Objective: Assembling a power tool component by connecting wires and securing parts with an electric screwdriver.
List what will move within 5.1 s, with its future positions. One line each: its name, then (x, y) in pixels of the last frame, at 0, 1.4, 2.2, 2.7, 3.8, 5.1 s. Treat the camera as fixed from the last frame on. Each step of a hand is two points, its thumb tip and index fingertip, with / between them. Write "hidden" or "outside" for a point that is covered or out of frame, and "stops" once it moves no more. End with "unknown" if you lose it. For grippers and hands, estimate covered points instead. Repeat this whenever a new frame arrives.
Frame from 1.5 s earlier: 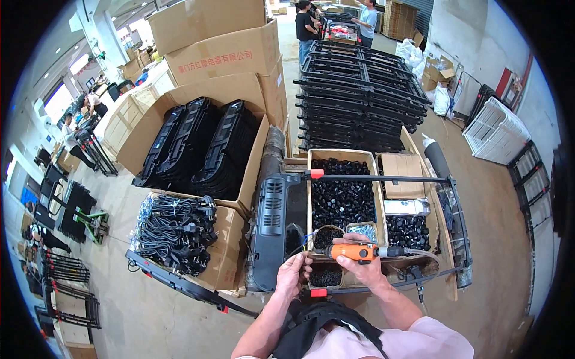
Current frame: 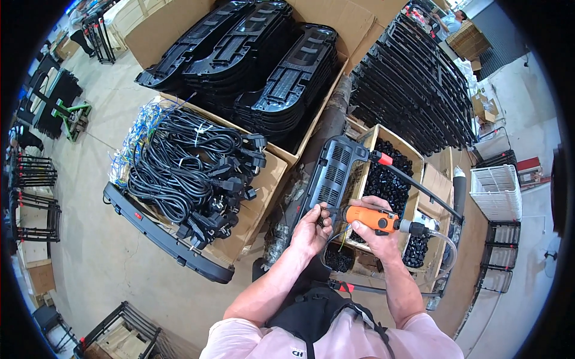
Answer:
orange power screwdriver with hose: (376, 220) (354, 204) (337, 198) (373, 261) (371, 300) (350, 298)
left hand: (315, 204)/(324, 204) (308, 219)/(303, 204) (310, 244)/(317, 244) (310, 249)/(320, 253) (320, 270)/(321, 258) (308, 281)/(314, 281)
right hand: (353, 225)/(365, 200) (333, 211)/(341, 187) (321, 208)/(323, 190) (354, 269)/(361, 243) (355, 305)/(363, 285) (337, 303)/(340, 288)

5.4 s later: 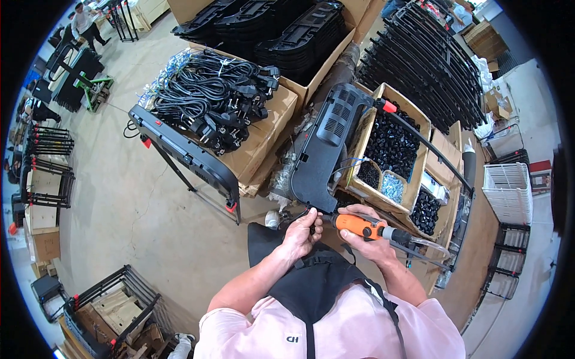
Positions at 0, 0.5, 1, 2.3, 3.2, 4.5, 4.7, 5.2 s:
orange power screwdriver with hose: (361, 227) (346, 220) (333, 216) (352, 195) (320, 168) (396, 147) (413, 132) (406, 90)
left hand: (313, 209)/(319, 215) (308, 207)/(317, 211) (310, 217)/(318, 217) (302, 184)/(313, 188) (304, 195)/(314, 198) (337, 144)/(344, 148) (356, 135)/(367, 140) (365, 142)/(371, 148)
right hand: (344, 234)/(350, 210) (330, 227)/(336, 202) (320, 222)/(321, 204) (329, 201)/(337, 175) (303, 176)/(306, 159) (377, 151)/(383, 129) (397, 132)/(401, 116) (395, 91)/(397, 81)

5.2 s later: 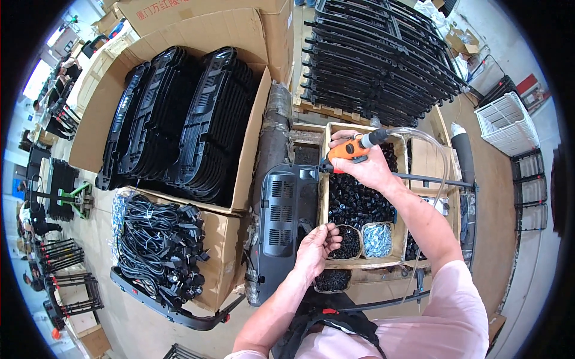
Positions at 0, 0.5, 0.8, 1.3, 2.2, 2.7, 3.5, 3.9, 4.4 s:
orange power screwdriver with hose: (350, 150) (335, 152) (336, 151) (341, 152) (312, 141) (308, 143) (304, 167) (289, 168) (274, 168)
left hand: (323, 225)/(333, 226) (318, 202)/(322, 207) (315, 193)/(322, 194) (300, 174)/(309, 174) (313, 188)/(321, 186) (296, 193)/(303, 191) (272, 188)/(279, 185) (275, 191)/(286, 186) (318, 231)/(327, 227)
right hand: (335, 162)/(335, 139) (324, 167)/(323, 151) (324, 167)/(323, 152) (325, 168)/(324, 143) (297, 158)/(296, 139) (297, 161)/(295, 146) (289, 187)/(284, 157) (276, 187)/(272, 159) (266, 187)/(263, 170)

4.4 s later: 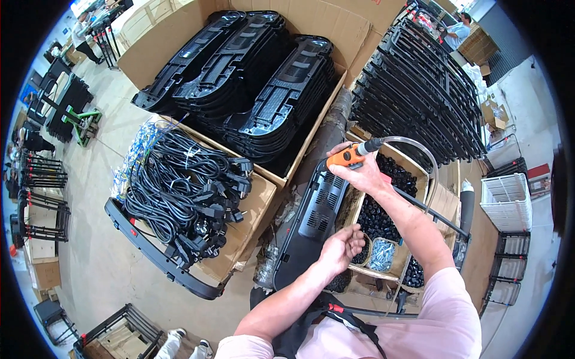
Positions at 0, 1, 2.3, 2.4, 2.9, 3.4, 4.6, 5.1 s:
orange power screwdriver with hose: (347, 156) (331, 155) (343, 153) (343, 154) (336, 156) (363, 158) (415, 250) (399, 227)
left hand: (350, 227)/(357, 226) (321, 181)/(316, 171) (363, 144)/(352, 144) (364, 145)/(352, 146) (279, 165)/(293, 171) (314, 262)/(322, 268) (363, 226)/(367, 221) (365, 237)/(368, 239)
right hand: (333, 170)/(334, 154) (324, 169)/(320, 150) (322, 169)/(325, 152) (323, 169)/(325, 153) (324, 170)/(322, 154) (345, 170)/(349, 149) (408, 247)/(415, 238) (373, 255)/(377, 251)

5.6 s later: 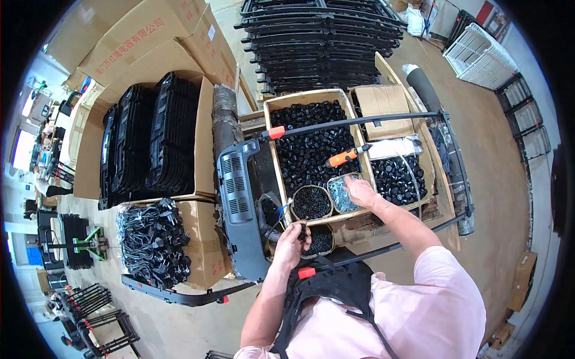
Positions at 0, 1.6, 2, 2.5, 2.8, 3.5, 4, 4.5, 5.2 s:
left hand: (298, 225)/(304, 223) (283, 242)/(292, 241) (264, 250)/(273, 249) (253, 274)/(257, 266) (254, 273)/(256, 263) (255, 264)/(238, 250) (250, 252)/(250, 245) (246, 233)/(255, 231) (259, 238)/(269, 233)
right hand: (345, 191)/(347, 186) (290, 244)/(284, 235) (273, 256)/(265, 248) (242, 246)/(239, 237) (244, 246)/(242, 238) (246, 238)/(245, 228) (241, 235)/(244, 231) (246, 239)/(243, 231) (229, 182)/(224, 174)

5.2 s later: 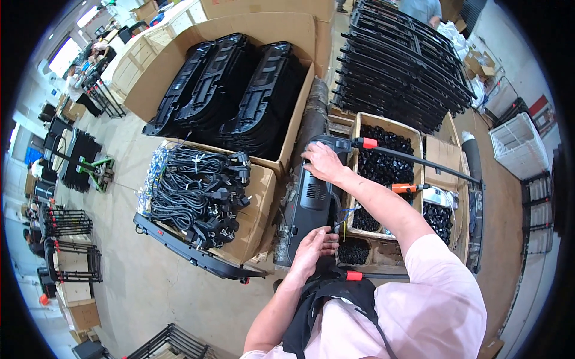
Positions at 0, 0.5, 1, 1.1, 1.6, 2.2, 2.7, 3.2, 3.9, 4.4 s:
orange power screwdriver with hose: (403, 188) (403, 188) (403, 188) (403, 188) (403, 188) (402, 188) (394, 183) (412, 188) (378, 178) (362, 168)
handful of small black screws: hidden hidden hidden hidden hidden (365, 218) (370, 221) (360, 222) (333, 195) (330, 191)
left hand: (323, 230)/(329, 228) (368, 229)/(368, 226) (361, 223)/(362, 222) (360, 223)/(360, 221) (356, 222)/(359, 219) (368, 210)/(370, 210) (365, 209)/(372, 208) (359, 206)/(362, 205) (323, 180)/(333, 180) (321, 178)/(332, 176)
right hand: (306, 167)/(305, 158) (350, 172)/(351, 163) (408, 227)/(409, 224) (406, 226)/(406, 223) (385, 220)/(385, 216) (391, 196)/(395, 193) (377, 186)/(386, 175) (396, 189)/(402, 177) (363, 184)/(369, 165) (350, 174)/(357, 155)

